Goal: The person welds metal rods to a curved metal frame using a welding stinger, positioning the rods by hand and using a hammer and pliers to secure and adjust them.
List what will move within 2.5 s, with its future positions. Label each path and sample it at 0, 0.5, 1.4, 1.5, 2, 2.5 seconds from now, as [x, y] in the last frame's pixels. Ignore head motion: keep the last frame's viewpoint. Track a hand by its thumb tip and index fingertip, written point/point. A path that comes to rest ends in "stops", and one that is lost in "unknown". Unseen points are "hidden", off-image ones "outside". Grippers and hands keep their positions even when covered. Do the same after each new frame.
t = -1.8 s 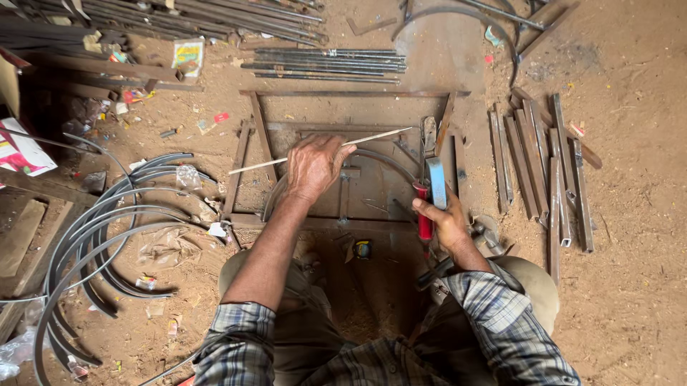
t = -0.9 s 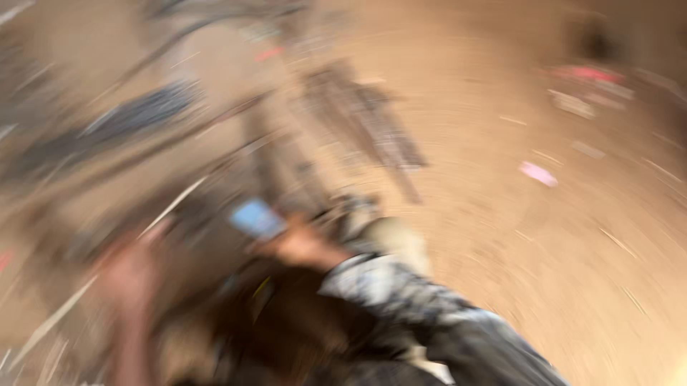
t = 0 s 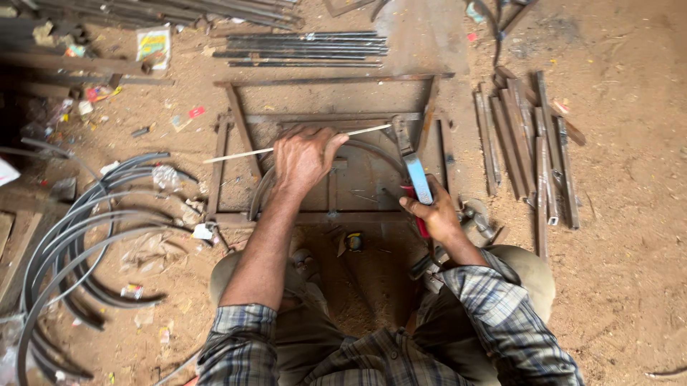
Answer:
red and blue welding stinger: [415, 178] [390, 194] [434, 228] [429, 228] [394, 242] [377, 240]
thin welding electrode: [297, 144] [284, 155] [379, 178] [376, 184] [341, 203] [325, 204]
left hand: [346, 137]/[332, 138] [295, 148]/[281, 141] [276, 160]/[265, 173] [275, 162]/[267, 170] [274, 149]/[268, 150] [276, 150]/[268, 149]
right hand: [402, 202]/[410, 182] [383, 227]/[380, 218] [411, 249]/[411, 229] [409, 252]/[409, 229] [390, 259]/[389, 232] [374, 252]/[375, 238]

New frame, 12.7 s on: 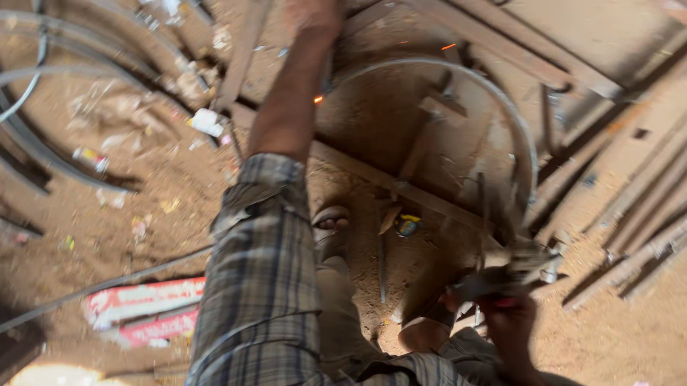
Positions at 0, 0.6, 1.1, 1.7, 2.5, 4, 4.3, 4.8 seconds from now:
red and blue welding stinger: [507, 281] [679, 248] [598, 225] [629, 240] stops
thin welding electrode: hidden outside [673, 197] [679, 200] outside stops
straight round steel rod: hidden hidden hidden hidden hidden outside outside [502, 53]
left hand: outside/[319, 4] [336, 4]/outside [420, 68]/[413, 51] [420, 68]/[407, 45] [451, 74]/[436, 56] [441, 74]/[439, 63] [454, 81]/[464, 47] [470, 94]/[482, 19]
right hand: [499, 297]/[500, 284] [653, 283]/[677, 279] [583, 245]/[609, 244] [591, 197]/[617, 192] [589, 33]/[606, 14] outside [613, 51]/[624, 56] [577, 118]/[599, 112]

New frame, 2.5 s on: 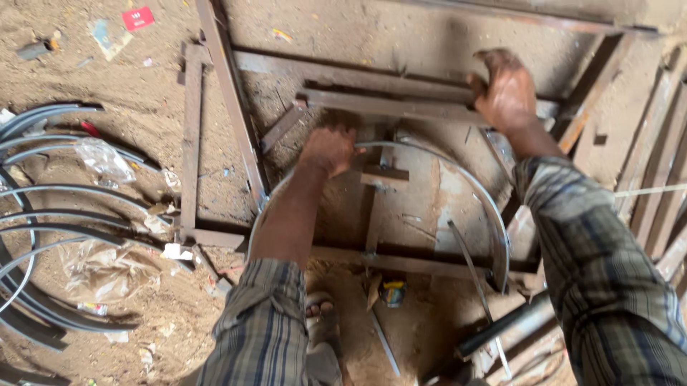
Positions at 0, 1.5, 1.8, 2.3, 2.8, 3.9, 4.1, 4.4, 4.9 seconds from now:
straight round steel rod: hidden outside [383, 58] [403, 117] [404, 119] [402, 120] [391, 117] [396, 108] [402, 111]
left hand: [363, 151]/[347, 137] [357, 153]/[353, 141] [369, 156]/[365, 124] [383, 169]/[364, 104] [383, 173]/[368, 107] [381, 170]/[367, 108] [379, 165]/[365, 104] [386, 156]/[372, 95] [380, 154]/[360, 92]
right hand: [472, 78]/[481, 57] outside [502, 88]/[517, 86] [507, 147]/[526, 135] [468, 144]/[481, 125] [457, 137]/[458, 122] [466, 136]/[463, 118] [471, 129]/[467, 116] [464, 129]/[461, 113]

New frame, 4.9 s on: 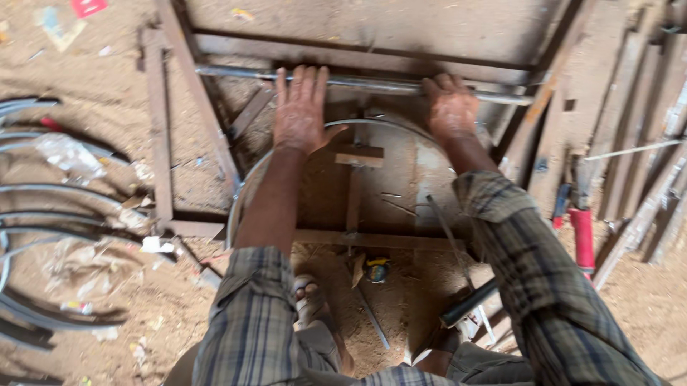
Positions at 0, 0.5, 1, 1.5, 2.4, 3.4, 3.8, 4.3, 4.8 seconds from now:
straight round steel rod: [365, 84] [377, 86] [375, 84] [379, 89] [374, 89] [350, 89] [351, 93] [353, 87] [360, 81]
ball-peen hammer: [474, 300] [474, 300] [474, 300] [474, 300] [474, 300] [474, 300] [474, 300] [474, 300] [534, 284]
left hand: [347, 130]/[320, 66] [351, 132]/[325, 70] [351, 131]/[325, 70] [347, 133]/[324, 73] [350, 134]/[323, 72] [341, 129]/[316, 71] [342, 138]/[320, 81] [340, 136]/[320, 75] [351, 126]/[326, 66]
right hand: [429, 100]/[425, 83] [435, 100]/[434, 89] [406, 148]/[435, 77] [405, 129]/[423, 78] [425, 104]/[425, 90] [335, 197]/[356, 191] [421, 203]/[428, 203] [508, 266]/[510, 276] [511, 269]/[510, 270]

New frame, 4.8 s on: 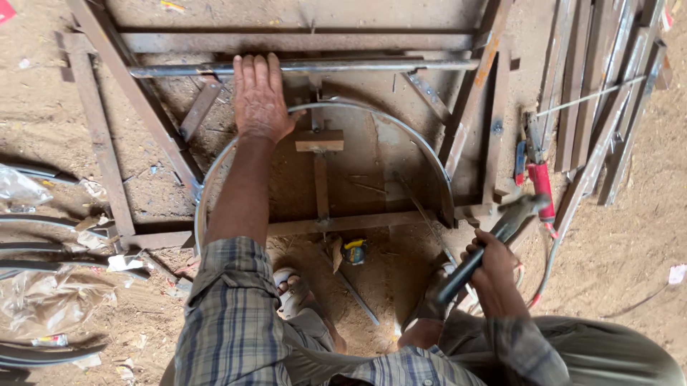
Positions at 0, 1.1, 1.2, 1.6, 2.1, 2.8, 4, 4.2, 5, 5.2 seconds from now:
straight round steel rod: [306, 66] [295, 80] [295, 79] [296, 82] [295, 82] [291, 83] [300, 81] [294, 79] [293, 87] [295, 85]
ball-peen hammer: [496, 241] [189, 32] [189, 19] [197, 42] [196, 44] [193, 49] [315, 8] [246, 12] [305, 24] [431, 18]
left hand: [304, 114]/[268, 55] [294, 119]/[276, 68] [295, 120]/[276, 68] [293, 122]/[278, 71] [295, 122]/[275, 72] [293, 123]/[277, 77] [286, 126]/[267, 73] [290, 125]/[264, 72] [288, 130]/[268, 90] [294, 128]/[258, 78]
right hand: [479, 232]/[478, 234] [195, 47]/[207, 42] [197, 41]/[207, 30] [202, 54]/[215, 33] [201, 61]/[211, 44] [199, 66]/[204, 25] [323, 40]/[332, 9] [247, 43]/[269, 30] [319, 55]/[322, 19] [430, 68]/[444, 27]

